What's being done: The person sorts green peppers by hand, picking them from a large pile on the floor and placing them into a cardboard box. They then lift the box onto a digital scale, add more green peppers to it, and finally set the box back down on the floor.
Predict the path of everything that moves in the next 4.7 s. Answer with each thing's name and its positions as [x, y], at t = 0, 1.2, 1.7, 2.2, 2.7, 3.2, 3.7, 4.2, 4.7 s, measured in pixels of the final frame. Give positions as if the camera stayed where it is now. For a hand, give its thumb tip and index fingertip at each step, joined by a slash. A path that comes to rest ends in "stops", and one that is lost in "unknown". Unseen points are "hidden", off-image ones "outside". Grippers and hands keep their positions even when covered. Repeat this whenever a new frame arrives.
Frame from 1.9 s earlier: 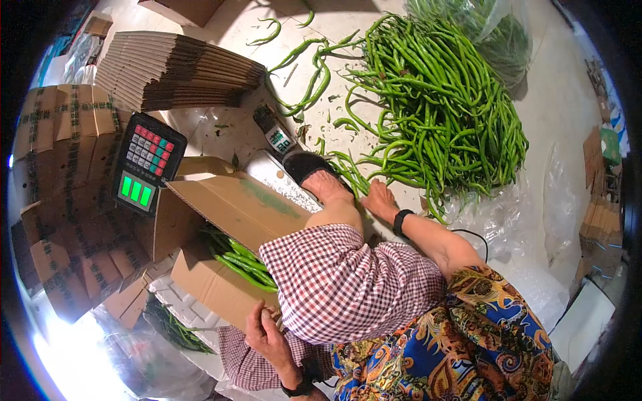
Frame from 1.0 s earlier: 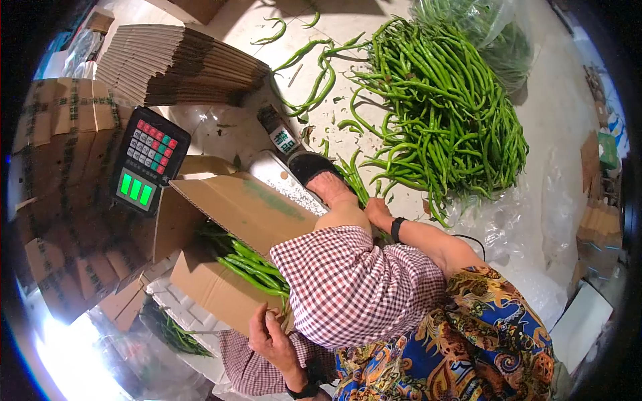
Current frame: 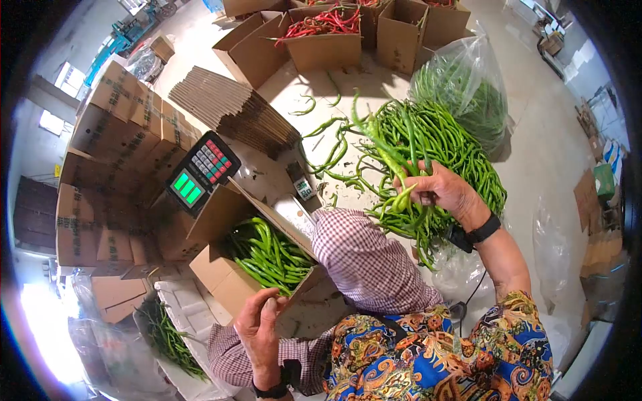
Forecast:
bunch of green peppers: [399, 168] [266, 288] [246, 282] [256, 279] [237, 266] [239, 279] hidden hidden hidden
long green pepper: hidden [356, 257] [326, 286] [318, 287] [324, 272] [319, 277] [257, 260] hidden hidden
pale green pepper: hidden hidden hidden hidden hidden hidden hidden [257, 266] [233, 261]
left hand: [272, 301]/[274, 291] [276, 279]/[283, 267] [252, 273]/[262, 259] [276, 277]/[281, 264] [231, 254]/[238, 248] [333, 319]/[326, 307] [242, 261]/[252, 256] [254, 253]/[255, 263] [227, 258]/[230, 260]
right hand: [406, 185]/[398, 180] [334, 231]/[332, 217] [304, 298]/[304, 287] [295, 286]/[292, 284] [316, 259]/[302, 247] [308, 275]/[292, 260] [326, 301]/[324, 290] [321, 297]/[320, 289] [320, 295]/[314, 290]

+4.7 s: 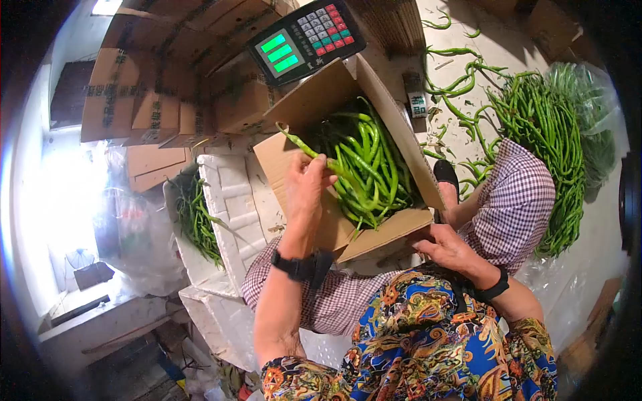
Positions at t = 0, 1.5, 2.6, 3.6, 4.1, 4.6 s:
pale green pepper: [326, 162] [234, 252] hidden hidden hidden hidden
bunch of green peppers: hidden hidden [523, 187] [534, 178] [581, 195] [596, 178]
left hand: [320, 157]/[321, 159] [220, 262]/[212, 241] [404, 235]/[403, 224] [439, 223]/[438, 217] [489, 231]/[488, 225] [560, 263]/[556, 251]
right hand: [418, 246]/[409, 234] [431, 270]/[430, 250] [505, 188]/[529, 179] [533, 202]/[538, 174] [585, 186]/[575, 171] [591, 183]/[574, 158]

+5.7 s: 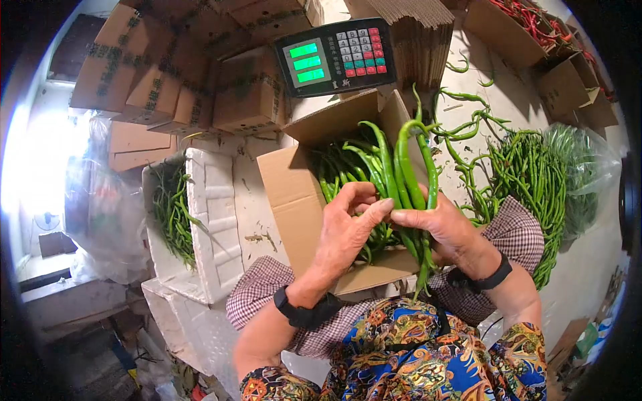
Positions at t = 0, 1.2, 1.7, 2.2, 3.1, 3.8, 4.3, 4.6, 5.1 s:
bunch of green peppers: [409, 190] [420, 186] [390, 203] [380, 211] [447, 168] [397, 238] [378, 238] [381, 259] [410, 247]
small bunch of blemished green peppers: hidden [307, 194] [308, 178] [272, 193] [264, 219] [284, 215] [273, 222] [250, 238] [223, 250]
left hand: [390, 204]/[377, 193] [301, 181]/[308, 177] [343, 192]/[342, 171] [262, 183]/[277, 173] [255, 205]/[264, 203] [301, 218]/[300, 200] [285, 215]/[292, 207] [264, 241]/[270, 234] [233, 253]/[239, 249]
right hand: [396, 215]/[385, 192] [393, 230]/[384, 217] [383, 260]/[369, 214] [382, 266]/[373, 226] [426, 204]/[422, 187] [401, 242]/[380, 212] [383, 272]/[380, 213] [397, 302]/[377, 244] [427, 252]/[422, 240]

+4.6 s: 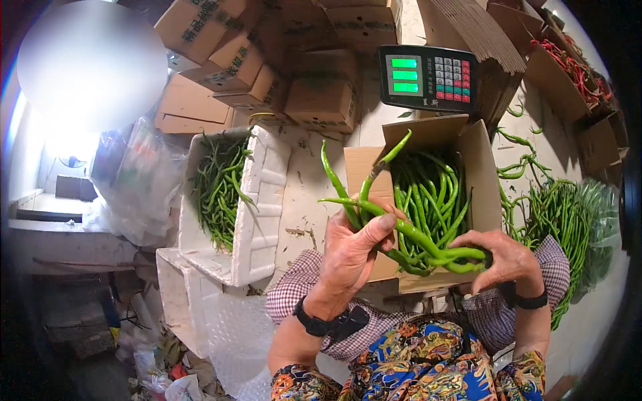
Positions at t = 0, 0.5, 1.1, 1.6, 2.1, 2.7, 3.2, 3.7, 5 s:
bunch of green peppers: [459, 259] [477, 256] [526, 197] [522, 192] [533, 202] [506, 208] [492, 206] [480, 200] [433, 212]
small bunch of blemished green peppers: [369, 213] [328, 221] [179, 203] hidden hidden hidden hidden hidden hidden
long green pepper: hidden hidden hidden [428, 228] [433, 192] [425, 214] hidden hidden hidden
left hand: [389, 216]/[388, 213] [347, 224]/[346, 223] [151, 214]/[159, 209] [437, 250]/[436, 236] [428, 220]/[431, 212] [428, 215]/[426, 217] [238, 203]/[248, 187] [481, 244]/[473, 232] [419, 204]/[429, 195]
right hand: [468, 298]/[456, 246] [488, 262]/[487, 251] [514, 199]/[504, 194] [527, 152]/[509, 146] [539, 174]/[524, 165] [507, 182]/[495, 176] [497, 179]/[484, 174] [486, 188]/[469, 181] [445, 266]/[442, 256]

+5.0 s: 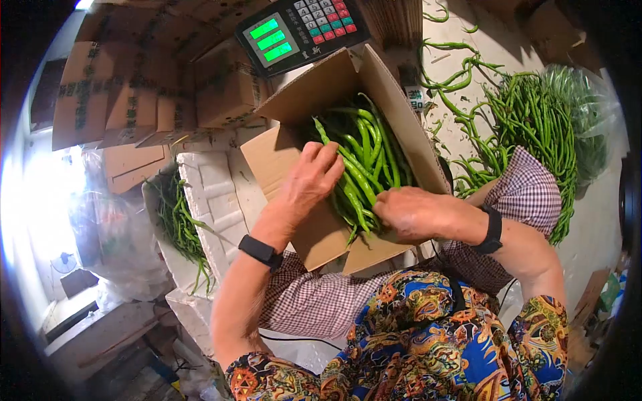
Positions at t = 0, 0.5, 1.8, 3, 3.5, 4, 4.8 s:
bunch of green peppers: [356, 172] [396, 176] hidden hidden hidden hidden hidden
bunch of green peppers: hidden hidden [521, 187] [540, 221] [589, 222] [582, 240] [497, 143]
left hand: [330, 174]/[336, 160] [351, 201]/[366, 171] [443, 243]/[443, 224] [471, 270]/[479, 251] [502, 286]/[513, 271] [549, 230]/[569, 210] [370, 217]/[390, 194]
right hand: [392, 227]/[385, 216] [568, 135]/[560, 128] [511, 183]/[528, 179] [534, 240]/[532, 223] [582, 244]/[578, 213] [563, 298]/[557, 254] [502, 169]/[458, 129]

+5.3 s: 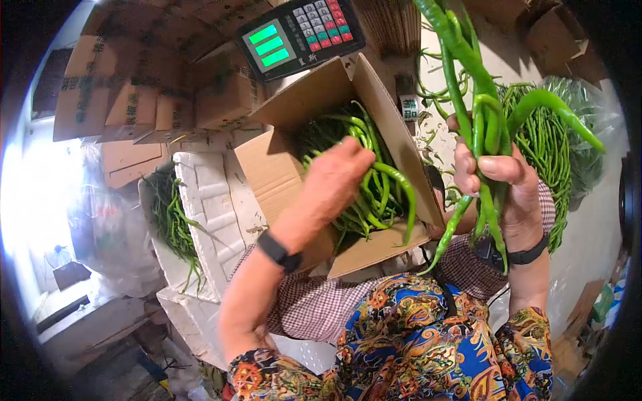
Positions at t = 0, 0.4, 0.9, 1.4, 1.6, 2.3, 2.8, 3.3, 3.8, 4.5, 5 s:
bunch of green peppers: [488, 135] [487, 139] [438, 158] [400, 161] [421, 145] [442, 141] [423, 147] [424, 149] [435, 140] [444, 141] [405, 141]
curved green pepper: [391, 172] [372, 189] hidden hidden hidden hidden hidden hidden hidden hidden hidden
slender green pepper: hidden hidden hidden [378, 168] [356, 161] [331, 173] hidden hidden hidden hidden hidden
short green pepper: hidden hidden hidden hidden hidden hidden [409, 175] [358, 189] [355, 186] [376, 184] hidden
left hand: [355, 170]/[361, 164] [345, 190]/[356, 178] [367, 177]/[366, 160] [381, 177]/[378, 166] [361, 174]/[360, 161] [341, 197]/[346, 185] [375, 194]/[359, 175] [371, 185]/[372, 179] [364, 173]/[365, 177] [394, 195]/[385, 201] [375, 162]/[379, 158]
right hand: [492, 164]/[452, 123] [487, 165]/[453, 126] [440, 194]/[417, 153] [397, 187]/[387, 164] [417, 171]/[405, 158] [437, 160]/[429, 152] [422, 167]/[402, 142] [417, 163]/[407, 149] [442, 137]/[418, 128] [449, 141]/[430, 128] [408, 188]/[402, 140]

